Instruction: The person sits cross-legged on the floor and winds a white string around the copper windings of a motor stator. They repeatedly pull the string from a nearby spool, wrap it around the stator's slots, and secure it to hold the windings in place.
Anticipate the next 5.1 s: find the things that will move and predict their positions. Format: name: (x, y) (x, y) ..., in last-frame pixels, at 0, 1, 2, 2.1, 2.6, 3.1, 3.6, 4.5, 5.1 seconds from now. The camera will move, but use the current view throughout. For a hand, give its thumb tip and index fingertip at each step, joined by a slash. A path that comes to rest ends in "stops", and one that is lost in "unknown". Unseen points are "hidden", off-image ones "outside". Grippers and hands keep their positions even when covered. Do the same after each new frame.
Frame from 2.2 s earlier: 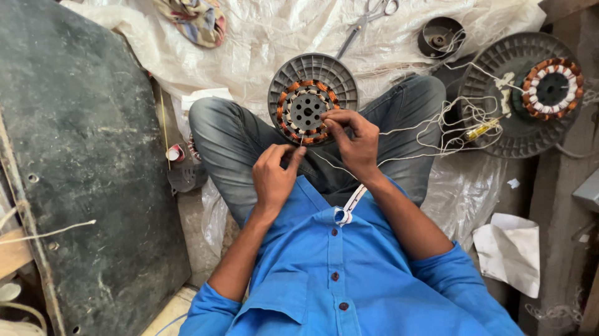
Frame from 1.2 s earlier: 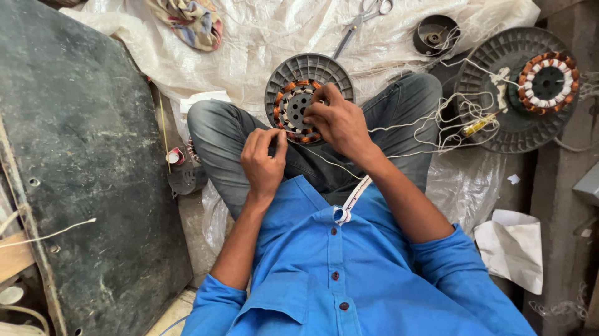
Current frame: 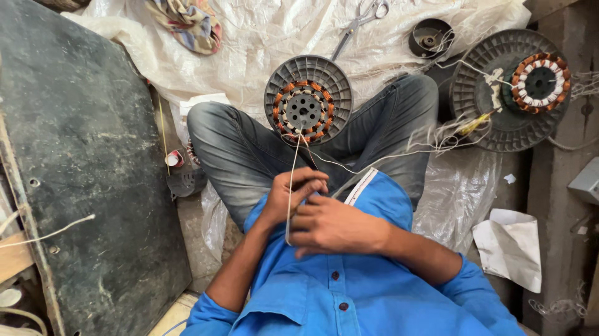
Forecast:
long white string: (412, 149) (415, 148) (412, 153) (412, 154) (412, 154) (407, 100) (357, 145) (403, 160) (350, 148)
left hand: (318, 183)/(323, 177) (282, 155)/(301, 157) (305, 163)/(316, 163) (310, 168)/(320, 167) (323, 173)/(332, 170) (307, 166)/(316, 162) (294, 215)/(308, 191) (251, 173)/(267, 171) (285, 179)/(300, 179)
right hand: (301, 253)/(295, 233) (591, 82)/(580, 81) (319, 151)/(325, 146) (313, 153)/(321, 148) (312, 145)/(321, 143) (504, 70)/(506, 72) (392, 102)/(391, 97) (435, 90)/(444, 78) (350, 132)/(350, 131)

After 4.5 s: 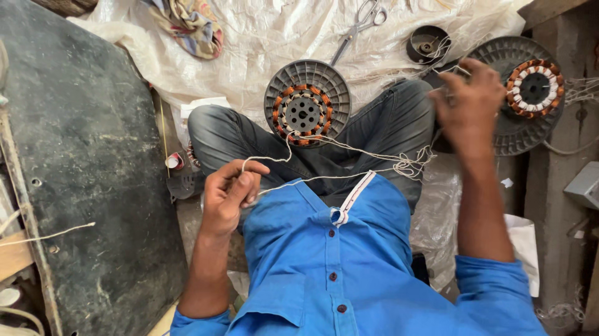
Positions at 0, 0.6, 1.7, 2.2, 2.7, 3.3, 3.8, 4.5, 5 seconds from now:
long white string: (398, 161) (346, 150) (372, 170) (361, 170) (377, 180) (373, 190) (345, 175) (361, 170) (419, 123)
left hand: (249, 174)/(265, 172) (282, 180)/(297, 181) (300, 184)/(308, 176) (302, 190)/(314, 178) (293, 190)/(306, 177) (310, 196)/(322, 194) (303, 167)/(304, 153) (309, 144)/(304, 128) (303, 154)/(304, 141)
right hand: (429, 94)/(438, 83) (347, 135)/(347, 134) (386, 119)/(381, 121) (351, 131)/(357, 114) (535, 72)/(519, 77) (342, 148)/(337, 148) (362, 160)/(361, 164) (349, 186)/(350, 196) (587, 84)/(561, 95)

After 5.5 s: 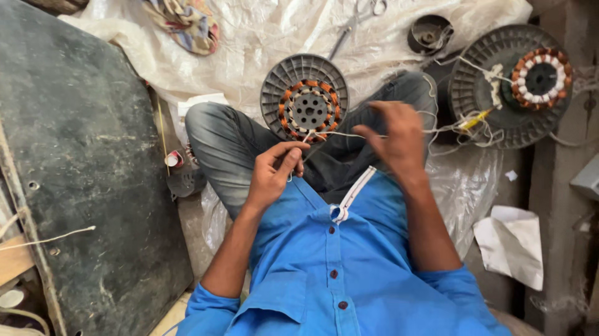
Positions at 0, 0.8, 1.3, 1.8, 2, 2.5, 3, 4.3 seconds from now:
long white string: (432, 131) (412, 121) (423, 119) (438, 120) (413, 120) (438, 122) (437, 120) (431, 121)
left hand: (298, 153)/(308, 148) (309, 166)/(318, 158) (299, 160)/(306, 148) (305, 159)/(315, 150) (300, 155)/(306, 144) (313, 135)/(322, 128) (303, 91)/(299, 68) (299, 147)/(300, 131)
right hand: (360, 130)/(376, 113) (427, 106)/(451, 82) (513, 85)/(494, 87) (345, 147)/(343, 143) (436, 108)/(424, 115) (338, 146)/(340, 129) (327, 140)/(327, 133) (314, 131)/(318, 127)

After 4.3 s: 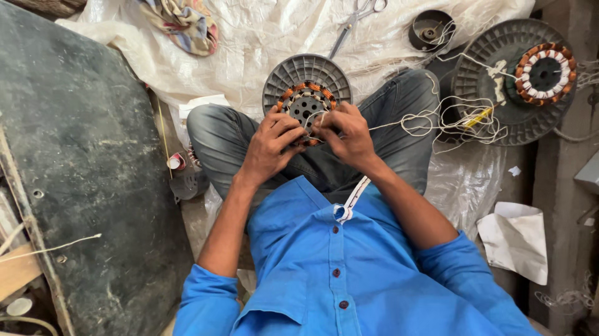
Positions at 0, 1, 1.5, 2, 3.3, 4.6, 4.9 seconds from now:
long white string: (435, 120) (436, 123) (421, 118) (438, 122) (397, 145) (453, 125) (411, 135)
left hand: (302, 148)/(303, 132) (303, 150)/(306, 131) (303, 150)/(308, 132) (311, 152)/(307, 132) (332, 197)/(340, 184) (312, 181)/(305, 179) (108, 217)/(134, 213)
right hand: (318, 132)/(321, 128) (336, 136)/(344, 122) (427, 105)/(437, 92) (333, 159)/(328, 160) (386, 99)/(393, 88) (382, 136)/(382, 125) (497, 94)/(516, 100)

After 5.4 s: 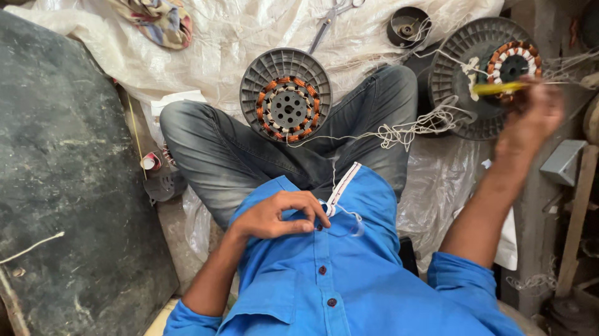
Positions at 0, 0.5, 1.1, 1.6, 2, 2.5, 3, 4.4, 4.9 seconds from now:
long white string: (407, 129) (407, 129) (407, 129) (407, 129) (407, 129) (407, 129) (407, 129) (383, 135) (392, 136)
yellow-handled screwdriver: (505, 88) (390, 122) (312, 140) (309, 135) (299, 129) (313, 140) (379, 139) (477, 97) (477, 97)
left hand: (308, 229)/(302, 227) (291, 152)/(282, 148) (284, 95)/(278, 95) (282, 100)/(278, 103) (285, 100)/(280, 99) (283, 96)/(280, 96) (281, 97)/(278, 98) (295, 147)/(302, 152) (287, 144)/(281, 138)
right hand: (535, 91)/(534, 86) (378, 124)/(381, 108) (317, 154)/(312, 141) (313, 150)/(309, 134) (312, 147)/(307, 133) (306, 142)/(311, 154) (369, 138)/(370, 127) (308, 141)/(312, 137) (303, 116)/(308, 114)

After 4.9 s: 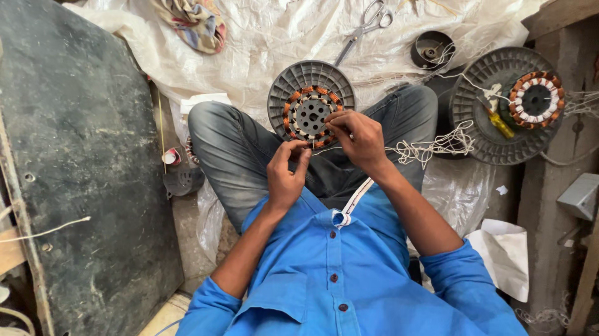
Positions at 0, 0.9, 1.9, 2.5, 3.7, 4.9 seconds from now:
long white string: (426, 147) (422, 149) (412, 171) (414, 177) (394, 169) (377, 184)
left hand: (309, 150)/(304, 143) (318, 162)/(315, 156) (327, 188)/(330, 194) (308, 189)/(320, 188) (311, 169)/(323, 167) (297, 170)/(310, 169)
right hand: (328, 125)/(333, 123) (322, 127)/(324, 123) (308, 256)/(292, 242) (334, 168)/(323, 162) (478, 90)/(493, 74) (397, 129)/(380, 138)

